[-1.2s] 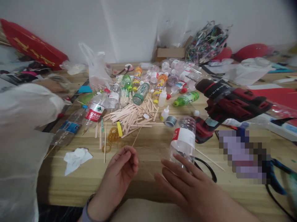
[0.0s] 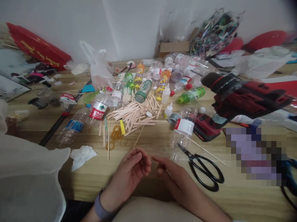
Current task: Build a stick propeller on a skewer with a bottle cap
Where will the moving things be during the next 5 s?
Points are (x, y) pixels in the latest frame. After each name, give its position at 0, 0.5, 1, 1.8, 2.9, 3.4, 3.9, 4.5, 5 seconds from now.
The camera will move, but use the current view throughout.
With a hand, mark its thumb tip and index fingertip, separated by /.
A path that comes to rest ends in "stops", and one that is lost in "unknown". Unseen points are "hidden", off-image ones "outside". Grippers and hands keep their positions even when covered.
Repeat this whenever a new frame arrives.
clear plastic bottle with white and red label: (183, 131) (183, 131) (189, 124) hidden (187, 114) stops
skewer with white bottle cap and stick propeller: (142, 128) (142, 128) (142, 128) (142, 128) (144, 131) (150, 140) (148, 154) (142, 154) (139, 157)
left hand: (145, 153)/(144, 155) (149, 146)/(146, 139) (182, 151)/(175, 151) unknown
right hand: (160, 171)/(150, 161) (154, 179)/(157, 191) (151, 186)/(150, 189) (156, 178)/(153, 182) (151, 138)/(148, 135) (151, 130)/(145, 135) (146, 148)/(138, 162) (142, 152)/(143, 162) (136, 158)/(137, 159)

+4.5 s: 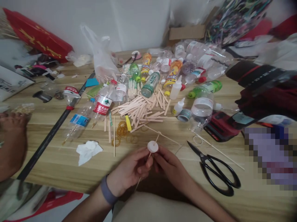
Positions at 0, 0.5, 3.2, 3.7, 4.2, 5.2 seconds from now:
skewer with white bottle cap and stick propeller: (151, 153) (147, 156) (151, 151) (151, 151) (150, 151) (153, 144)
thin tan string: (179, 150) (179, 150) (179, 150) (179, 150) (157, 167) (149, 152)
left hand: (154, 150)/(149, 159) (151, 150)/(148, 152) (148, 155)/(143, 157) (148, 155)/(143, 157) (148, 155)/(144, 159) (145, 157)/(139, 161)
right hand: (151, 152)/(151, 162) (145, 157)/(145, 158) unknown

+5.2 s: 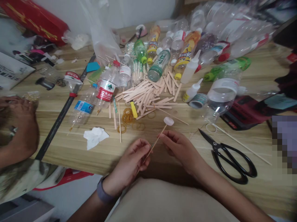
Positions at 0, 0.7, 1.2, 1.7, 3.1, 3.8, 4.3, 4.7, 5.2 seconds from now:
skewer with white bottle cap and stick propeller: (162, 131) (159, 130) (161, 128) (162, 129) (157, 124) (156, 125) (160, 131) (163, 130) (161, 131)
thin tan string: (158, 139) (152, 146) (153, 146) (153, 143) (156, 149) (154, 143) (153, 146) (155, 143) (153, 146)
left hand: (153, 144)/(147, 148) (145, 140)/(144, 143) (150, 142)/(147, 145) (151, 141)/(150, 143) (153, 141)/(153, 145) (151, 141)/(152, 146) (149, 148)/(151, 155) (149, 147)/(153, 154) (151, 140)/(151, 149)
right hand: (159, 133)/(160, 141) (157, 149)/(153, 153) (156, 147)/(154, 151) (157, 146)/(152, 145) (156, 141)/(160, 150) (154, 145)/(154, 151) (156, 143)/(157, 151) (159, 141)/(155, 145) (158, 143)/(155, 150)

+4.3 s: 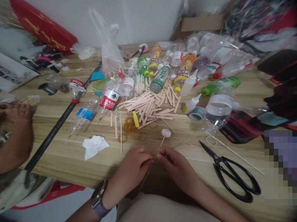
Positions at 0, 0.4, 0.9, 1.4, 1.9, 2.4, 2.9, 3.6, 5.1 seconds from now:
skewer with white bottle cap and stick propeller: (162, 142) (164, 141) (163, 142) (161, 141) (162, 141) (162, 143) (162, 142) (165, 143) (168, 147)
thin tan string: (155, 158) (156, 154) (155, 157) (157, 156) (158, 157) (157, 161) (158, 160) (160, 168) (161, 172)
left hand: (151, 160)/(153, 168) (150, 159)/(154, 166) (154, 151)/(153, 161) (155, 159)/(159, 158) (154, 162)/(157, 165) (153, 158)/(151, 162) (151, 162)/(153, 164) (152, 164)/(160, 166) (154, 170)/(162, 170)
right hand: (158, 154)/(160, 163) (161, 152)/(157, 156) (160, 154)/(157, 162) (161, 157)/(157, 162) (160, 158)/(153, 156) (163, 162)/(160, 166) (163, 171)/(161, 175) (163, 159)/(156, 157) (161, 163)/(157, 167)

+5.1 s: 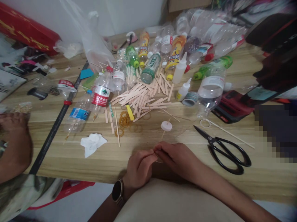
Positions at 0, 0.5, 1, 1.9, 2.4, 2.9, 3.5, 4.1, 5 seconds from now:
skewer with white bottle cap and stick propeller: (163, 135) (164, 137) (163, 141) (161, 143) (161, 144) (161, 144) (162, 147) (159, 146) (160, 145)
thin tan string: (157, 159) (156, 154) (158, 157) (153, 157) (150, 156) (153, 154) (154, 158) (155, 158) (158, 152)
left hand: (151, 158)/(158, 157) (151, 159)/(158, 161) (151, 157)/(160, 154) (146, 149)/(149, 152) (152, 148)/(149, 152) (156, 147)/(152, 151) (159, 148)/(155, 155) (157, 151)/(154, 154) (158, 154)/(159, 145)
right hand: (157, 151)/(155, 155) (158, 153)/(158, 154) (161, 158)/(159, 158) (171, 155)/(175, 161) (169, 150)/(173, 158) (168, 152)/(170, 161) (168, 159)/(167, 165) (169, 153)/(170, 160) (162, 152)/(162, 158)

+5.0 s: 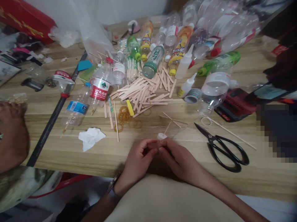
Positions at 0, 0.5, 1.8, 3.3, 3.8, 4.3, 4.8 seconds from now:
skewer with white bottle cap and stick propeller: (160, 142) (163, 146) (160, 143) (169, 145) (170, 144) (171, 141) (174, 138)
left hand: (157, 150)/(158, 142) (160, 149)/(156, 143) (155, 150)/(154, 145) (160, 154)/(163, 153) (157, 150)/(158, 154) (159, 151)/(162, 156) (164, 157)/(163, 154)
right hand: (161, 148)/(161, 155) (161, 157)/(163, 166) (163, 151)/(159, 153) (166, 152)/(165, 161) (166, 153)/(165, 160) (166, 153)/(162, 158) (164, 151)/(165, 156)

